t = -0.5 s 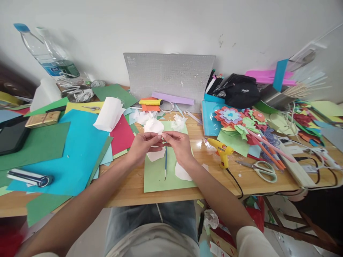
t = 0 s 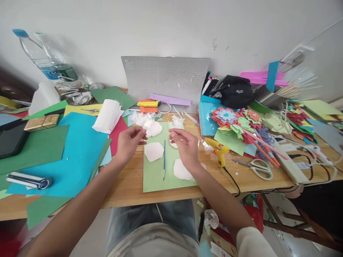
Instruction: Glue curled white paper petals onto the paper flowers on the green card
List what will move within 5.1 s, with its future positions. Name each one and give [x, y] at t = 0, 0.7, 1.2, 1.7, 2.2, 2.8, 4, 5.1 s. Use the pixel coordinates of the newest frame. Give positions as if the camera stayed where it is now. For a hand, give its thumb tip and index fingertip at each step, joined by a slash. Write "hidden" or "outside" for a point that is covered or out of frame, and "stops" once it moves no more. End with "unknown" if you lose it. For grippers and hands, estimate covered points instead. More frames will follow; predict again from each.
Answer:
yellow hot glue gun: [219, 148] [218, 148] [198, 142] [163, 133] [162, 133] [163, 133] [212, 146] [211, 146]
small white paper petal: [146, 129] [142, 130] [140, 131] [140, 131] [141, 132] [141, 131] [145, 132] [147, 133]
left hand: [147, 130]/[146, 133] [142, 127]/[140, 130] [139, 127]/[137, 130] [139, 127]/[138, 132] [139, 128]/[138, 131] [138, 129]/[138, 132] [144, 132]/[144, 135] [146, 133]/[144, 135]
right hand: [172, 135]/[169, 134] [215, 156]/[219, 153] [192, 147]/[192, 145] [162, 139]/[162, 139] [162, 139]/[163, 139] [163, 139]/[164, 139] [206, 150]/[214, 145] [170, 158]/[168, 161]

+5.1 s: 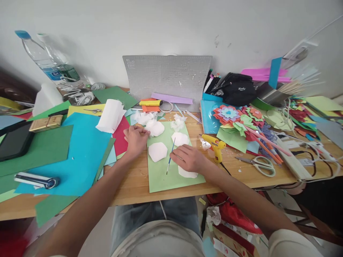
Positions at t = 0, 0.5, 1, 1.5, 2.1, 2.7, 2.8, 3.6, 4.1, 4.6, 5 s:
thin blue paintbrush: [171, 155] [166, 132] [165, 131] [165, 132] [166, 132] [167, 132] [166, 132] [167, 133] [186, 138] [188, 144] [193, 148]
left hand: [149, 132]/[147, 134] [149, 132]/[148, 135] [150, 132]/[148, 135] [150, 133]/[148, 135] [150, 133]/[149, 135] [150, 133]/[149, 135] [150, 133]/[149, 135] [149, 132]/[148, 134] [152, 132]/[153, 127] [167, 144]/[164, 148] [165, 144]/[165, 149]
right hand: [174, 156]/[172, 159] [164, 133]/[162, 133] [163, 133]/[161, 133] [164, 134]/[161, 134] [164, 134]/[161, 133] [165, 134]/[163, 134] [165, 134]/[163, 134] [165, 134]/[162, 134] [191, 137]/[189, 138] [190, 143]/[189, 144] [201, 146]/[200, 147]

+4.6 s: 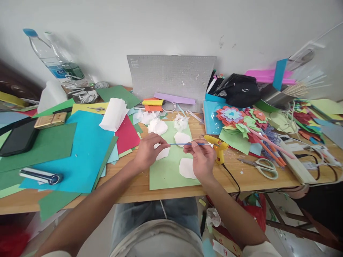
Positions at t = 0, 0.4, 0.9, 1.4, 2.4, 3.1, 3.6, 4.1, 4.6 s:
thin blue paintbrush: [190, 144] [196, 149] [181, 157] [172, 162] stops
small white paper petal: hidden hidden hidden hidden [175, 107] [162, 135] [164, 135] [162, 136] [151, 131]
left hand: [170, 144]/[167, 148] [168, 144]/[167, 149] [137, 127]/[138, 129] unknown
right hand: [193, 143]/[192, 144] [204, 147]/[202, 148] [184, 161]/[177, 158] [175, 166]/[170, 164] [189, 142]/[185, 139] [164, 134]/[163, 136] [164, 135]/[162, 138] [162, 135]/[160, 137] [235, 157]/[238, 154]

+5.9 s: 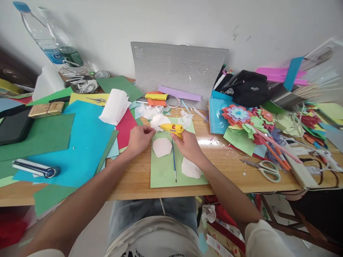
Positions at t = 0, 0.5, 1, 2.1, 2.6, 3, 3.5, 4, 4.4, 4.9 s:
yellow hot glue gun: [174, 129] [175, 129] [174, 130] [219, 142] stops
thin blue paintbrush: [174, 160] [174, 160] [174, 160] [174, 160] [174, 160] [173, 159] [183, 127] [177, 130] [174, 130] [173, 130]
right hand: [172, 134]/[172, 137] [172, 134]/[172, 136] [172, 135]/[172, 136] [215, 147]/[215, 145] [224, 151]/[229, 143] [175, 166]/[176, 167] [185, 129]/[180, 130] [179, 132]/[175, 130] [176, 133]/[171, 131] [175, 134]/[170, 131]

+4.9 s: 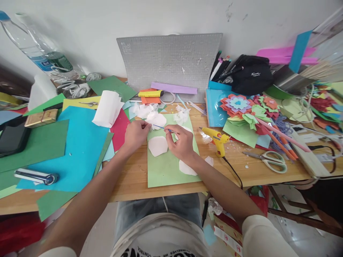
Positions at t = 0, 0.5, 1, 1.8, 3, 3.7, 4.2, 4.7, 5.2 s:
thin blue paintbrush: [167, 128] [167, 130] [174, 134] [168, 158] stops
small white paper petal: hidden hidden hidden hidden [164, 129] [163, 129] [159, 131] [157, 133] [151, 130]
left hand: [150, 125]/[150, 130] [147, 126]/[147, 132] [146, 127]/[144, 136] [173, 118]/[174, 118] [164, 131]/[163, 131] [163, 129]/[163, 129] [161, 132]/[159, 129] [157, 133]/[153, 134] [152, 131]/[150, 132]
right hand: [169, 132]/[163, 130] [169, 132]/[164, 132] [177, 137]/[172, 136] [178, 163]/[174, 159] [165, 127]/[165, 128] [165, 127]/[165, 130] [161, 131]/[160, 134] [162, 133]/[160, 134] [169, 168]/[169, 162]

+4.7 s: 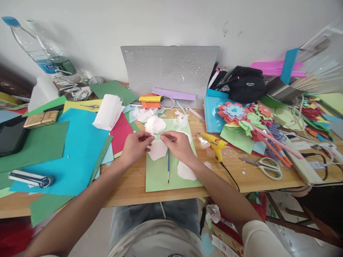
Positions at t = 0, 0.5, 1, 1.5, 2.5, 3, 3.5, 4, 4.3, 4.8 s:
yellow hot glue gun: [215, 143] [215, 143] [215, 143] [216, 141] [167, 136] [168, 136] [169, 136] [168, 136] [169, 137] [220, 139]
small white paper petal: [157, 137] [151, 134] stops
left hand: [157, 137]/[153, 138] [153, 135]/[150, 136] [152, 135]/[149, 137] stops
right hand: [162, 136]/[160, 138] [168, 172]/[168, 166] [221, 158]/[226, 153] [207, 145]/[206, 145] [164, 140]/[167, 144] [164, 140]/[167, 145] [165, 140]/[167, 145] [165, 141]/[168, 146] [165, 141]/[169, 146] [212, 141]/[213, 142]

